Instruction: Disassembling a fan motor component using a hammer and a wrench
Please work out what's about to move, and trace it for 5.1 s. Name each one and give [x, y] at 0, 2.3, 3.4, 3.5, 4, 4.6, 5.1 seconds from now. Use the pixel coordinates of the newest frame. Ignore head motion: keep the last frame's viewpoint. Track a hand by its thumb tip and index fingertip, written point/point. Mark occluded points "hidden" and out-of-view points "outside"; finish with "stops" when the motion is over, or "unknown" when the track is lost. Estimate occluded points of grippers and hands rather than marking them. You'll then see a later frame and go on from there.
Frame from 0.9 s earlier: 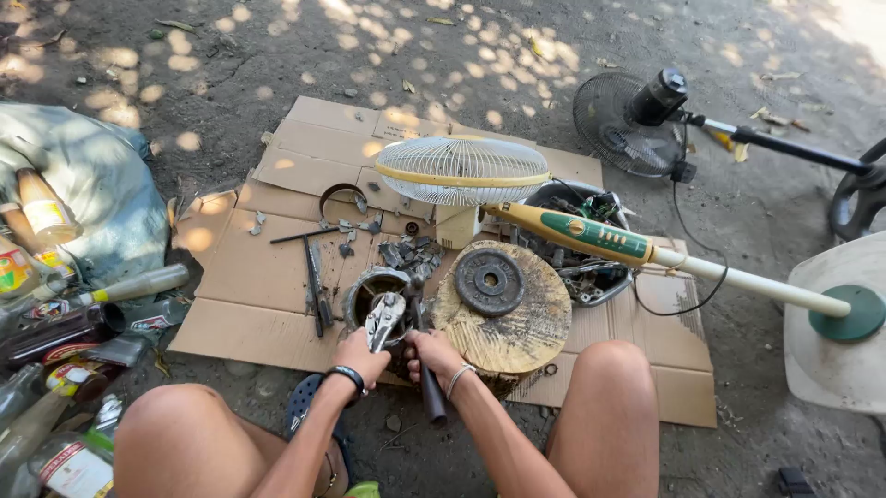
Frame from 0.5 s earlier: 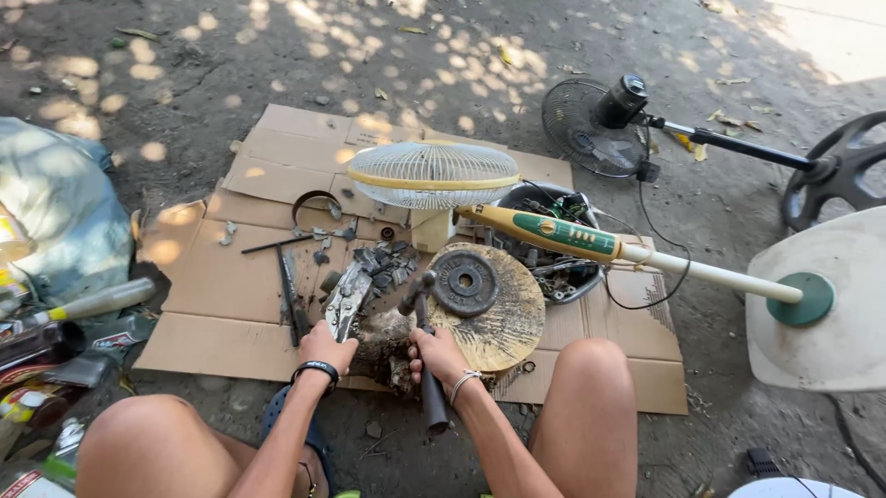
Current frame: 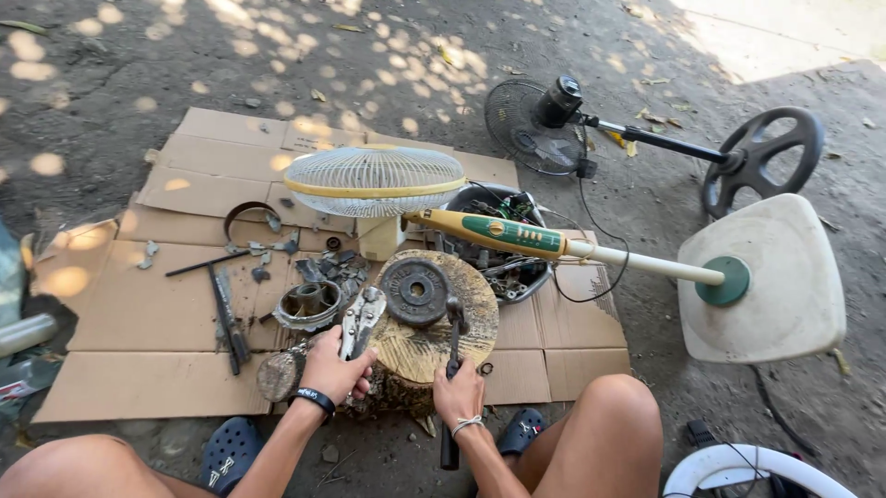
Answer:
silver locking pliers: [361, 321] [382, 350] [356, 318] [354, 321] [357, 318] stops
black-handled hammer: [453, 376] [468, 397] stops
gray cast metal bracket: hidden [496, 275] [434, 323] [430, 319] [407, 311] [404, 313] [416, 305]
dark round weight plate: [415, 290] [415, 290] [415, 290] [415, 290] [415, 290] [418, 287] [428, 308]
left hand: [372, 353]/[363, 348] [385, 385]/[379, 355] [369, 355]/[366, 344] [365, 357]/[363, 343] [367, 355]/[363, 337] stops
right hand: [445, 370]/[457, 369] [515, 289]/[518, 291] [472, 314]/[464, 315] [462, 307]/[462, 309] [422, 294]/[450, 281] [413, 323]/[420, 278] [426, 305]/[451, 293]

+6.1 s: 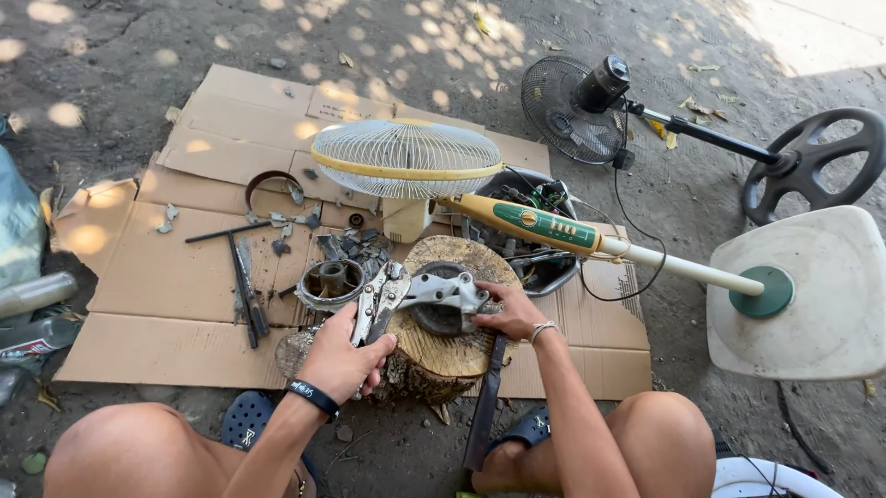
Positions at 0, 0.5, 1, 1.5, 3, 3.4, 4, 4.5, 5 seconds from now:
silver locking pliers: [378, 302] [390, 300] [404, 289] [405, 280] [417, 288] [418, 283] [420, 293] [425, 279] [434, 287]
left hand: [391, 339]/[381, 340] [398, 335]/[392, 336] [409, 325]/[405, 319] [409, 316]/[405, 313] [417, 326]/[415, 313] [420, 322]/[416, 310] [417, 332]/[412, 327] [423, 315]/[420, 311] [428, 324]/[424, 320]
right hand: [474, 322]/[474, 283] [491, 309]/[515, 298] [459, 380]/[490, 375] [457, 396]/[472, 404] [456, 394]/[471, 399] [455, 395]/[470, 399] [457, 392]/[471, 398] [460, 389]/[457, 395] [473, 376]/[470, 383]

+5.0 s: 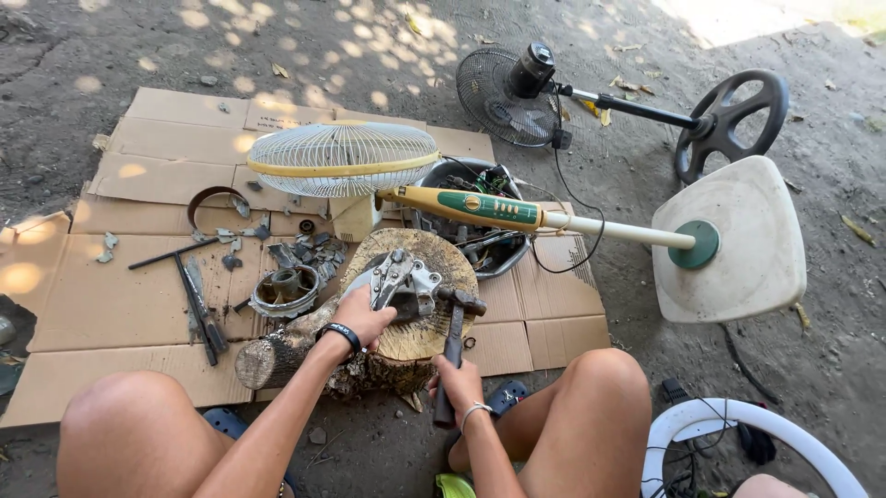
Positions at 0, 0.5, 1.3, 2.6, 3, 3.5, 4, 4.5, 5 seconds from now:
silver locking pliers: [389, 278] [408, 289] [395, 281] [371, 272] [365, 268] [369, 274] [352, 263] [312, 255] [332, 278]
black-handled hammer: [453, 350] [500, 358] [428, 331] [471, 332] [468, 320] [458, 321] stops
gray cast metal bracket: [417, 282] [412, 290] [405, 282] [408, 289] [409, 290] [413, 293] [406, 284] [381, 297] [384, 304]
left hand: [387, 314]/[384, 311] [396, 326]/[387, 320] [384, 321]/[376, 314] [368, 312]/[365, 311] [370, 313]/[363, 305] [370, 319]/[365, 316] [354, 307]/[354, 301] [324, 304]/[321, 303] [337, 324]/[336, 320]
right hand: [439, 361]/[437, 368] [484, 379]/[480, 372] [441, 327]/[448, 348] [465, 325]/[458, 345] [460, 333]/[474, 328] [439, 306]/[456, 291] [434, 281]/[449, 274] [413, 316]/[412, 325] [424, 320]/[415, 315]

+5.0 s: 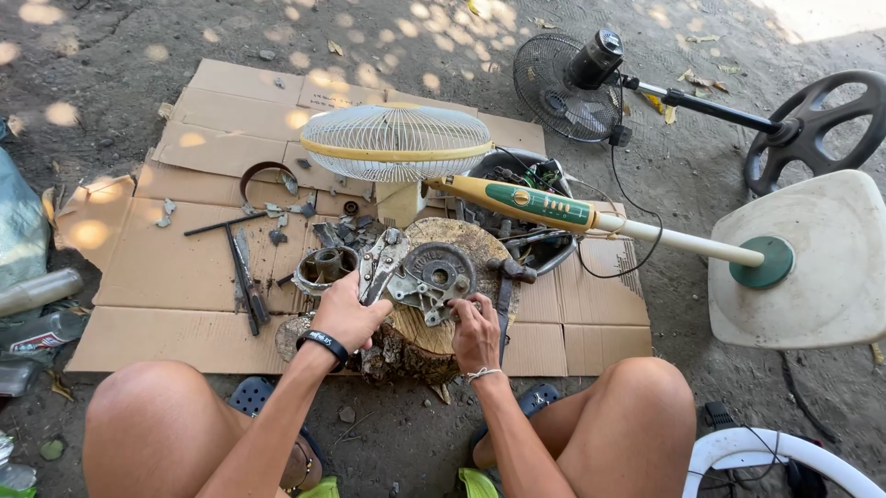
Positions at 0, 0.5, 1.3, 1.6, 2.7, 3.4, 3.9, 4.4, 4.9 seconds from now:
silver locking pliers: [379, 266] [386, 272] [361, 241] [376, 251] [351, 251] [329, 313] [316, 305] stops
black-handled hammer: [501, 322] [501, 322] [501, 322] [501, 322] [501, 322] [501, 322] [501, 322] [501, 322] [480, 317]
gray cast metal bracket: [422, 293] [426, 293] [425, 293] [425, 292] [436, 278] [424, 290] [420, 293] [409, 306] [417, 302]
left hand: [381, 312]/[379, 307] [383, 316]/[382, 312] [370, 286]/[369, 278] [393, 293]/[384, 281] [373, 284]/[361, 272] [333, 334]/[320, 329] [347, 341]/[324, 326] [423, 260]/[397, 286] [432, 263]/[409, 295]
right hand: [460, 314]/[453, 308] [457, 306]/[461, 305] [458, 309]/[462, 304] [454, 308]/[458, 302] [448, 292]/[445, 295] [441, 300]/[443, 304] [439, 302]/[441, 307] [412, 301]/[415, 300] [452, 331]/[467, 343]

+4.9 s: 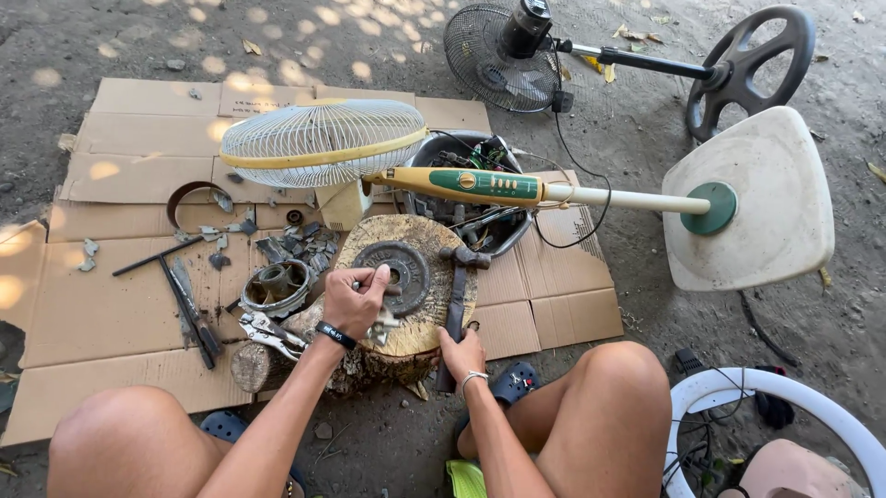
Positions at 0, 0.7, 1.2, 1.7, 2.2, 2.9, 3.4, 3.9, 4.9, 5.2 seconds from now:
black-handled hammer: [454, 314] [453, 318] [451, 319] [453, 315] [443, 343] [445, 372] [436, 345] [432, 326] [435, 331] [431, 337]
gray cast metal bracket: [382, 313] [389, 283] [396, 275] [398, 305] [392, 310] [391, 307] [395, 310] [394, 309] [399, 308] [393, 292]
left hand: [392, 270]/[373, 306] [386, 238]/[366, 280] [391, 236]/[378, 264] [397, 261]/[390, 286] [391, 267]/[386, 286] [380, 266]/[366, 291] [379, 265]/[368, 291] [387, 269]/[378, 294] [395, 270]/[383, 291] [392, 265]/[381, 283]
right hand: [429, 331]/[448, 340] [434, 333]/[441, 331] [436, 340]/[440, 337] [447, 345]/[450, 336] [444, 376]/[446, 365] [432, 371]/[436, 378] [431, 335]/[440, 344] [422, 330]/[435, 333] [429, 323]/[431, 336] [421, 348]/[434, 344]

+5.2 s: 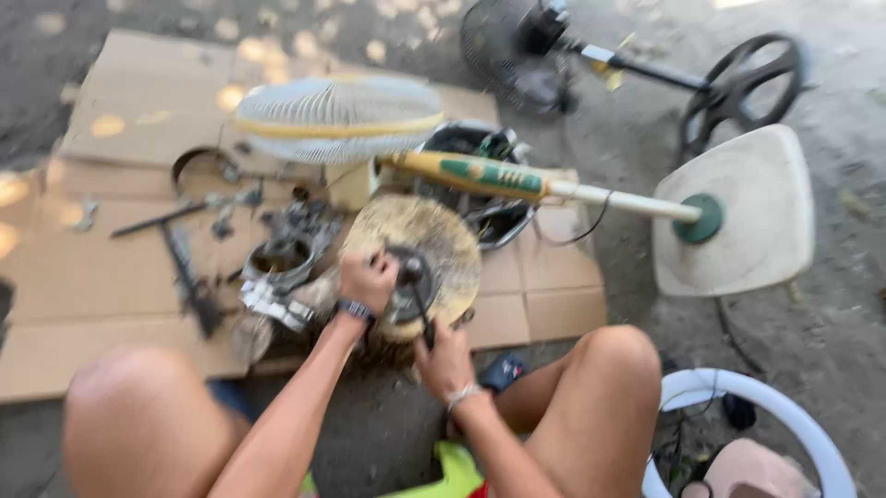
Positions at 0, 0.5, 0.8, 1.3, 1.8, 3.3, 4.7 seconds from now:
black-handled hammer: [428, 329] [436, 347] [433, 347] [438, 348] [444, 350] [464, 321] [445, 344]
gray cast metal bracket: [390, 284] [393, 297] [395, 302] [384, 303] [383, 290] stops
left hand: [391, 257]/[380, 274] [404, 253]/[383, 267] [400, 252]/[395, 257] [319, 246]/[336, 275] [360, 238]/[365, 265] [369, 262]/[358, 284] [370, 271]/[357, 290]
right hand: [414, 340]/[427, 337] [424, 342]/[424, 347] [421, 344]/[424, 350] [424, 339]/[426, 350] [428, 340]/[429, 347] [443, 315]/[445, 324] [428, 340]/[432, 353]

